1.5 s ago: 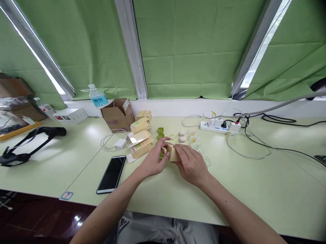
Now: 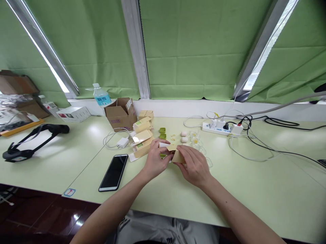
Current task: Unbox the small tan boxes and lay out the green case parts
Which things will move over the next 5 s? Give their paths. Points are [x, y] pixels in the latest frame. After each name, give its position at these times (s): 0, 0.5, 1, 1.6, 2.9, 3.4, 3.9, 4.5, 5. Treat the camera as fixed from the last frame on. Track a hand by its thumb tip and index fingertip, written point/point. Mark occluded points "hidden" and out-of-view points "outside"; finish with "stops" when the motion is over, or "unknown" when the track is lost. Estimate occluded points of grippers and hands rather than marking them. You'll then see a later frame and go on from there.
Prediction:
small tan box: [177, 155] [181, 155] [161, 187] [163, 191] stops
green case lid: hidden [153, 138] [157, 140] [175, 153] [167, 146] [168, 149] [172, 152] stops
clear plastic case body: hidden [160, 138] [162, 141] [180, 155] [210, 177] hidden hidden hidden hidden
pale pink roller: hidden hidden hidden hidden [172, 148] [174, 150] [177, 152] stops
left hand: [173, 153]/[171, 158] [148, 134]/[147, 138] [154, 135]/[152, 140] [173, 147]/[169, 151] [167, 141]/[163, 145] [168, 143]/[167, 148] [174, 150]/[173, 152] [178, 154]/[179, 144] [177, 153]/[178, 145]
right hand: [176, 160]/[177, 147] [179, 160]/[182, 148] [168, 201]/[164, 180] [174, 160]/[177, 144] [203, 182]/[213, 169] [174, 159]/[169, 152] [176, 157]/[175, 148] [177, 156]/[175, 148] [177, 156]/[175, 146]

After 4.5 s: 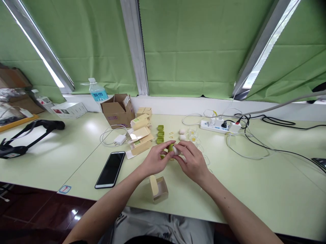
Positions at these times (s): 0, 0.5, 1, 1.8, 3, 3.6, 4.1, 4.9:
green case lid: [171, 148] [170, 148] [170, 148] [167, 139] [172, 144] [172, 149] [170, 143] [153, 166]
pale pink roller: [176, 150] [176, 150] [176, 150] [187, 167] [187, 172] stops
small yellow loop: hidden hidden hidden hidden [172, 144] [177, 146] [183, 148] [172, 167]
left hand: [175, 152]/[177, 142] [175, 151]/[175, 143] [174, 151]/[176, 145] [168, 144]/[165, 134] [173, 151]/[173, 138] [174, 156]/[178, 142] [167, 148]/[169, 137] [151, 171]/[155, 161]
right hand: [175, 154]/[173, 146] [175, 154]/[173, 143] [177, 153]/[174, 143] [187, 170]/[187, 162] [197, 150]/[192, 147] [177, 146]/[175, 149] [188, 147]/[184, 146] [178, 165]/[176, 168]

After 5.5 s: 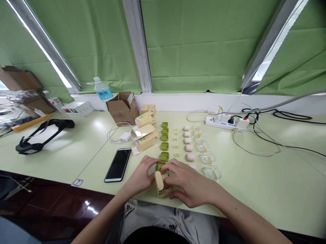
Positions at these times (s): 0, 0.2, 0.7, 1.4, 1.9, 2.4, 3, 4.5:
small tan box: [163, 183] [170, 178] [187, 136] [188, 134] [188, 135] [185, 139] [189, 142] [195, 133]
left hand: [155, 173]/[163, 162] [159, 172]/[164, 164] [160, 168]/[161, 161] [184, 143]/[182, 131] [183, 145]/[182, 133] [181, 150]/[178, 138] [183, 148]/[183, 139] [183, 149]/[187, 143]
right hand: [171, 197]/[167, 192] [180, 182]/[175, 181] [196, 138]/[193, 136] [196, 138]/[194, 132] [192, 141]/[188, 131] [189, 145]/[187, 135] [185, 151]/[187, 134] [199, 135]/[191, 130]

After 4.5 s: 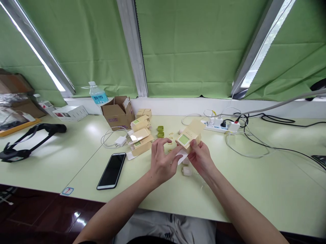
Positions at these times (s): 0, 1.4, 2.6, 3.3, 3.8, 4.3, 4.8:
small tan box: [189, 136] [184, 143] [164, 120] stops
small tan box: [145, 113] [145, 113] [145, 113] [149, 112] [150, 115] [177, 111] [186, 142]
left hand: [178, 153]/[182, 147] [179, 147]/[175, 149] [165, 115]/[163, 113] [153, 119]/[148, 114] [156, 120]/[151, 114] [173, 113]/[166, 113] [175, 141]/[175, 129]
right hand: [193, 139]/[186, 134] [186, 142]/[183, 140] [200, 152]/[196, 148] [198, 158]/[194, 151] [198, 157]/[193, 151] [187, 146]/[191, 129] [176, 150]/[179, 135]

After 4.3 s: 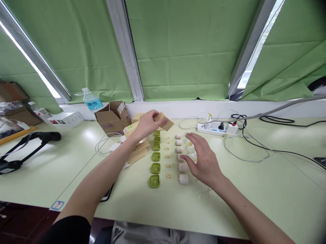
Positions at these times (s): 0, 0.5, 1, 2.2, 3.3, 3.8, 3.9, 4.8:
small tan box: [164, 122] [173, 156] [167, 162] [169, 161] [175, 157] [182, 148] stops
green-lidded clear case: hidden hidden hidden hidden [159, 146] [162, 190] [165, 199] [168, 199]
left hand: [167, 119]/[161, 118] [169, 149]/[170, 135] [165, 160]/[170, 146] [167, 154]/[170, 146] [152, 143]/[150, 143] [154, 184]/[156, 189] [159, 195]/[164, 199] [175, 154]/[175, 141]
right hand: [182, 154]/[186, 136] [171, 158]/[173, 142] [172, 162]/[166, 149] [173, 161]/[174, 145] [174, 158]/[178, 143] [183, 147]/[190, 138] [185, 147]/[191, 139] [189, 148]/[182, 140]

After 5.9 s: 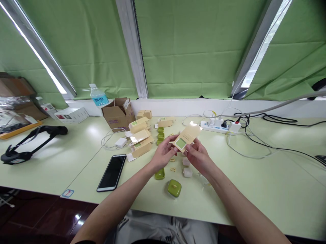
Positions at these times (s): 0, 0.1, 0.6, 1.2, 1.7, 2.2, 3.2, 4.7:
small tan box: [187, 137] [187, 137] [181, 142] [186, 137] [188, 135] [186, 137] [186, 137] [165, 110]
left hand: [179, 147]/[180, 136] [180, 147]/[180, 136] [182, 154]/[178, 139] [182, 149]/[180, 137] [183, 155]/[181, 137] [173, 147]/[173, 138] [180, 149]/[176, 154] [162, 109]/[158, 110]
right hand: [187, 144]/[185, 137] [187, 144]/[185, 137] [182, 151]/[182, 138] [188, 144]/[186, 136] [192, 139]/[186, 135] [189, 139]/[184, 137] [186, 140]/[184, 136] [187, 141]/[187, 138]

